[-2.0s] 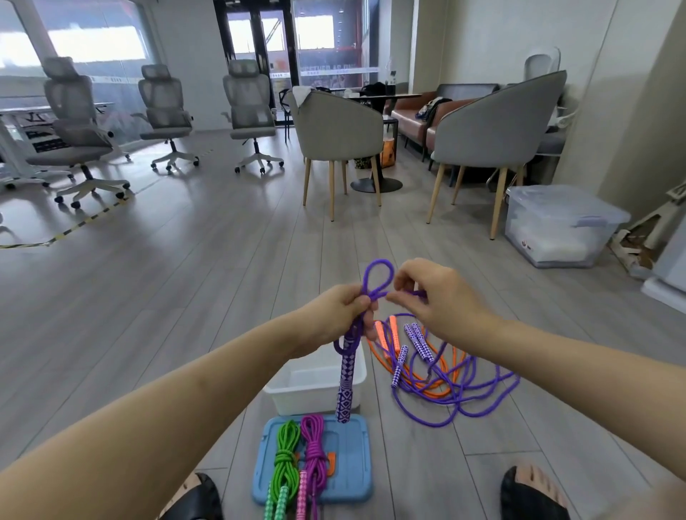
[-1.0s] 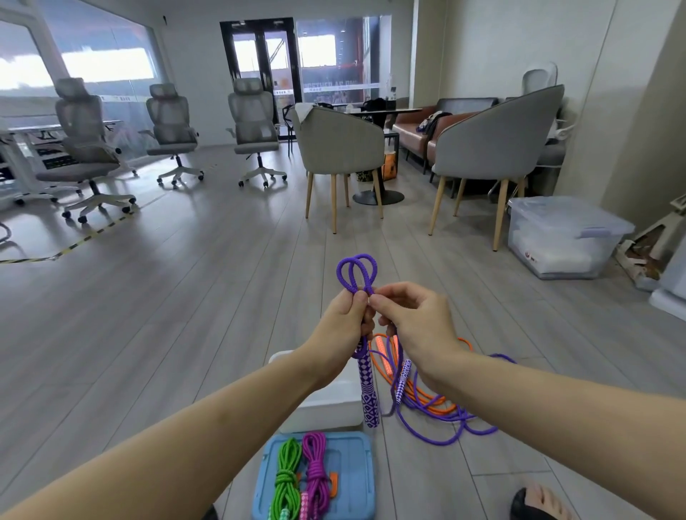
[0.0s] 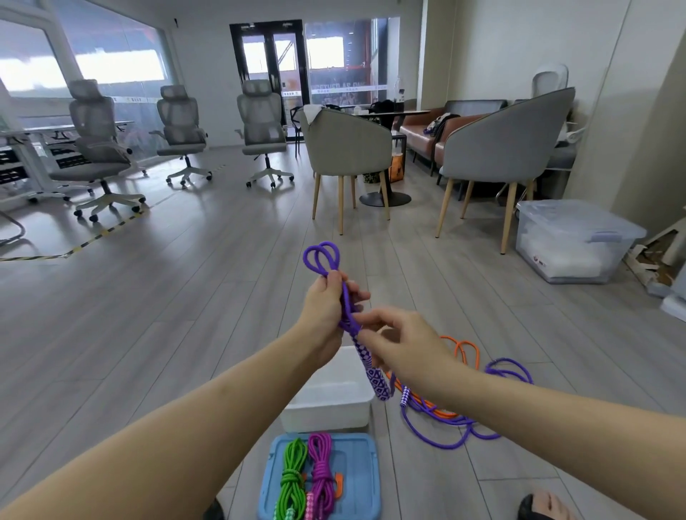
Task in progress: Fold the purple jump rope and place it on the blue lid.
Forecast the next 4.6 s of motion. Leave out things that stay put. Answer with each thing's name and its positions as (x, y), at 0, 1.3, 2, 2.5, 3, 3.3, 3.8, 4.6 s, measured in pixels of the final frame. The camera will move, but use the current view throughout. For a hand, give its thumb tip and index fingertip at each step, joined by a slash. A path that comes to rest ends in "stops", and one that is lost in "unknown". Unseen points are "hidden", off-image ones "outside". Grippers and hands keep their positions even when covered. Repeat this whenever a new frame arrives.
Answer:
purple jump rope with patterned handles: (348, 316) (361, 336) (342, 329) (358, 337) (361, 342) (344, 311) (316, 306) (348, 341)
left hand: (335, 272)/(349, 280) (372, 295)/(384, 319) (359, 278)/(366, 296) (377, 285)/(386, 283) (375, 288)/(381, 301) (328, 260)/(345, 270) (312, 240)/(324, 261) (382, 303)/(377, 331)
right hand: (362, 331)/(348, 321) (378, 313)/(383, 300) (418, 280)/(428, 305) (392, 294)/(396, 294) (379, 304)/(384, 300) (358, 323)/(355, 322) (378, 337)/(375, 349) (377, 321)/(392, 312)

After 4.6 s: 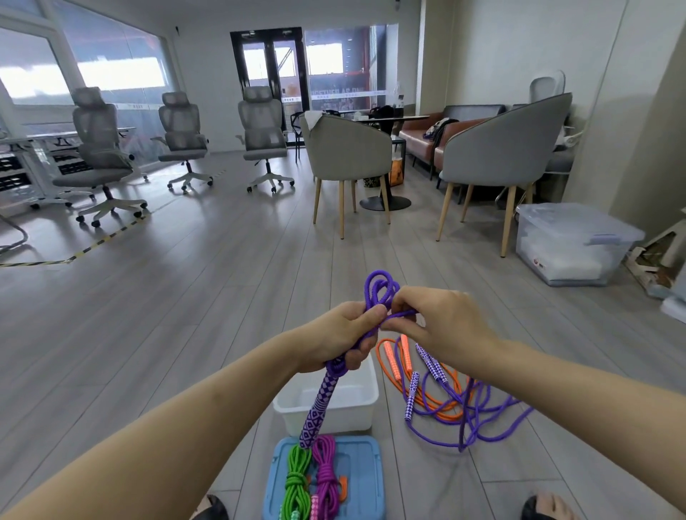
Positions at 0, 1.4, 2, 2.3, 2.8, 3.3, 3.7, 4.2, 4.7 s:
purple jump rope with patterned handles: (354, 343) (355, 328) (320, 315) (343, 329) (362, 315) (350, 314) (356, 320) (368, 333) (326, 303)
left hand: (387, 306)/(382, 333) (355, 274)/(360, 293) (329, 254)/(331, 273) (363, 281)/(367, 298) (388, 316)/(384, 332) (379, 306)/(369, 318) (371, 287)/(375, 305) (372, 287)/(382, 307) (300, 253)/(311, 267)
right hand: (382, 323)/(397, 314) (372, 316)/(371, 310) (378, 335)/(375, 342) (372, 324)/(371, 323) (385, 324)/(403, 319) (423, 289)/(414, 296) (384, 295)/(386, 293) (373, 301)/(392, 298) (360, 338)/(360, 353)

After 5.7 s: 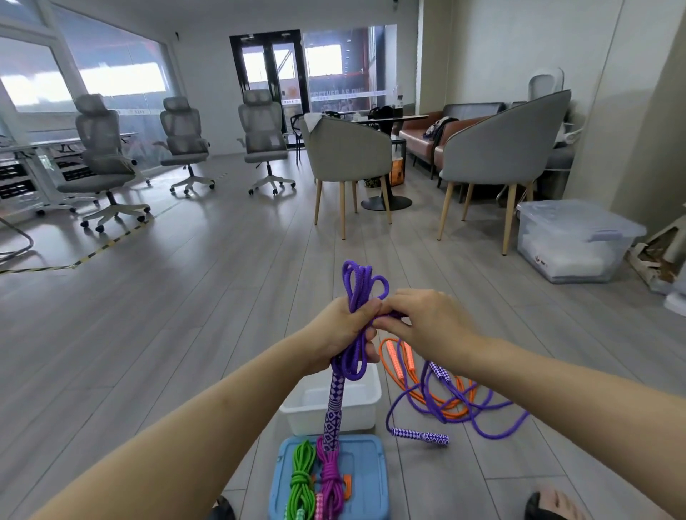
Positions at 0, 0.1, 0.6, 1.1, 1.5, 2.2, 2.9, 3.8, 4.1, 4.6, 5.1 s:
purple jump rope with patterned handles: (356, 338) (355, 335) (322, 294) (289, 263) (304, 266) (354, 282) (360, 310) (381, 308) (397, 321) (410, 321) (406, 315)
left hand: (382, 299)/(383, 323) (394, 309)/(389, 330) (332, 241)/(336, 256) (274, 211)/(282, 219) (294, 209)/(304, 218) (362, 221)/(373, 231) (398, 282)/(394, 288) (393, 326)/(397, 328) (400, 336)/(407, 334) (424, 347)/(417, 324) (418, 336)/(413, 332)
right hand: (373, 318)/(378, 315) (377, 322)/(388, 318) (410, 333)/(414, 347) (430, 343)/(433, 351) (444, 368)/(460, 378) (442, 377)/(438, 344) (399, 270)/(390, 280) (387, 302)/(376, 279) (379, 296)/(384, 290) (412, 276)/(414, 293) (424, 269)/(425, 283)

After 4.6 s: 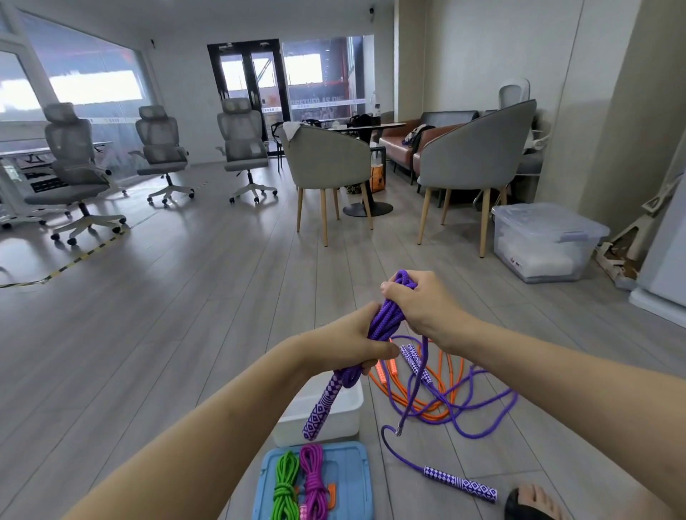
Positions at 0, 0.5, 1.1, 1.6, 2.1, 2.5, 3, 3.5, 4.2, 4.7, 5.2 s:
purple jump rope with patterned handles: (383, 326) (379, 320) (360, 297) (376, 372) (361, 311) (386, 392) (355, 309) (378, 382) (361, 317) (370, 361) (348, 285)
left hand: (397, 351)/(390, 328) (390, 340)/(386, 337) (378, 308)/(372, 322) (372, 388)/(361, 398) (363, 300)/(369, 330) (386, 401)/(357, 416) (353, 296)/(359, 319) (376, 382)/(356, 394) (359, 296)/(363, 331) (377, 360)/(364, 374) (348, 280)/(356, 301)
right hand: (383, 282)/(387, 298) (395, 275)/(396, 289) (389, 312)/(399, 332) (366, 344)/(384, 362) (379, 327)/(394, 345) (374, 347)/(393, 360) (382, 337)/(399, 354) (366, 354)/(388, 369) (385, 335)/(397, 349) (370, 342)/(385, 358) (384, 329)/(391, 351)

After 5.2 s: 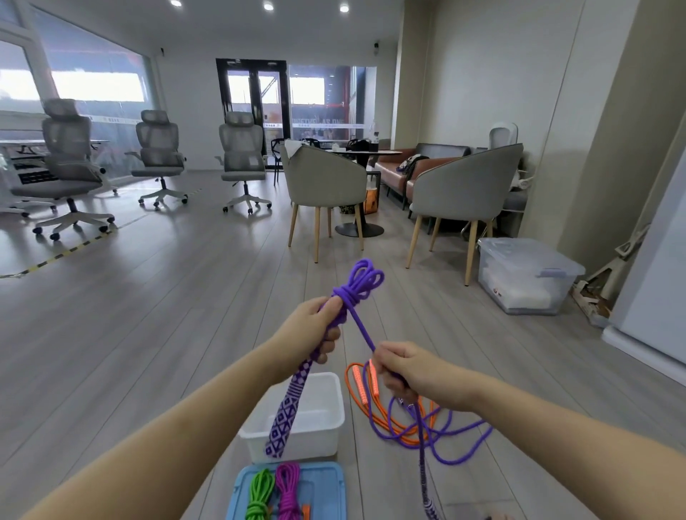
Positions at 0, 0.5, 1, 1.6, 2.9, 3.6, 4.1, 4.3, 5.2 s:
purple jump rope with patterned handles: (343, 303) (376, 417) (350, 332) (384, 396) (367, 321) (369, 317) (367, 319) (371, 313) (361, 316)
left hand: (343, 298)/(349, 319) (376, 410)/(351, 430) (350, 328)/(359, 345) (382, 388)/(367, 418) (365, 330)/(379, 332) (357, 321)/(372, 339) (364, 331)/(374, 338) (374, 330)/(381, 333) (369, 346)/(376, 335)
right hand: (374, 348)/(379, 370) (347, 373)/(369, 385) (372, 334)/(379, 357) (387, 385)/(396, 392) (379, 319)/(374, 340) (384, 318)/(369, 308) (381, 315)/(363, 304) (385, 308)/(368, 299) (369, 339)/(365, 296)

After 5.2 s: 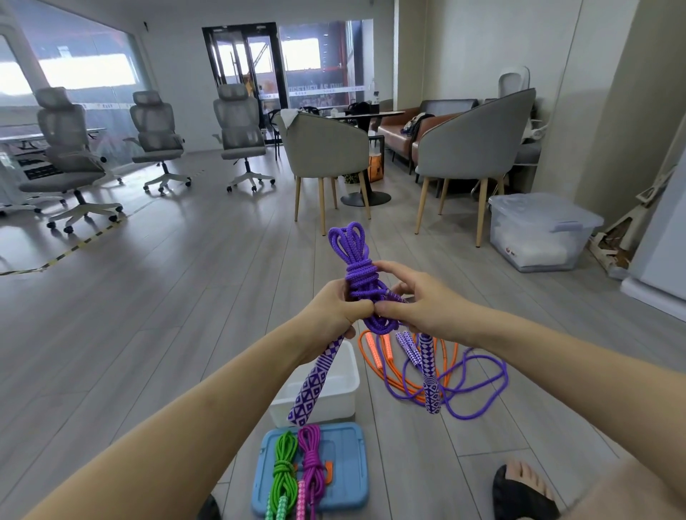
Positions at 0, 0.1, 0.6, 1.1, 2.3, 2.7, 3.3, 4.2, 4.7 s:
purple jump rope with patterned handles: (364, 281) (364, 281) (363, 290) (369, 289) (368, 288) (367, 297) (371, 297) (363, 291) (367, 281)
left hand: (374, 310)/(381, 299) (375, 309)/(380, 297) (370, 321)/(378, 299) (376, 313)/(378, 279) (366, 306)/(374, 313) (364, 316)/(365, 312) (385, 332)/(381, 329) (372, 324)/(374, 314) (380, 295)/(385, 302)
right hand: (373, 302)/(366, 260) (373, 303)/(366, 257) (382, 307)/(369, 273) (379, 314)/(373, 275) (377, 310)/(385, 292) (380, 325)/(380, 307) (379, 280)/(384, 294) (374, 283)/(372, 304) (381, 273)/(378, 287)

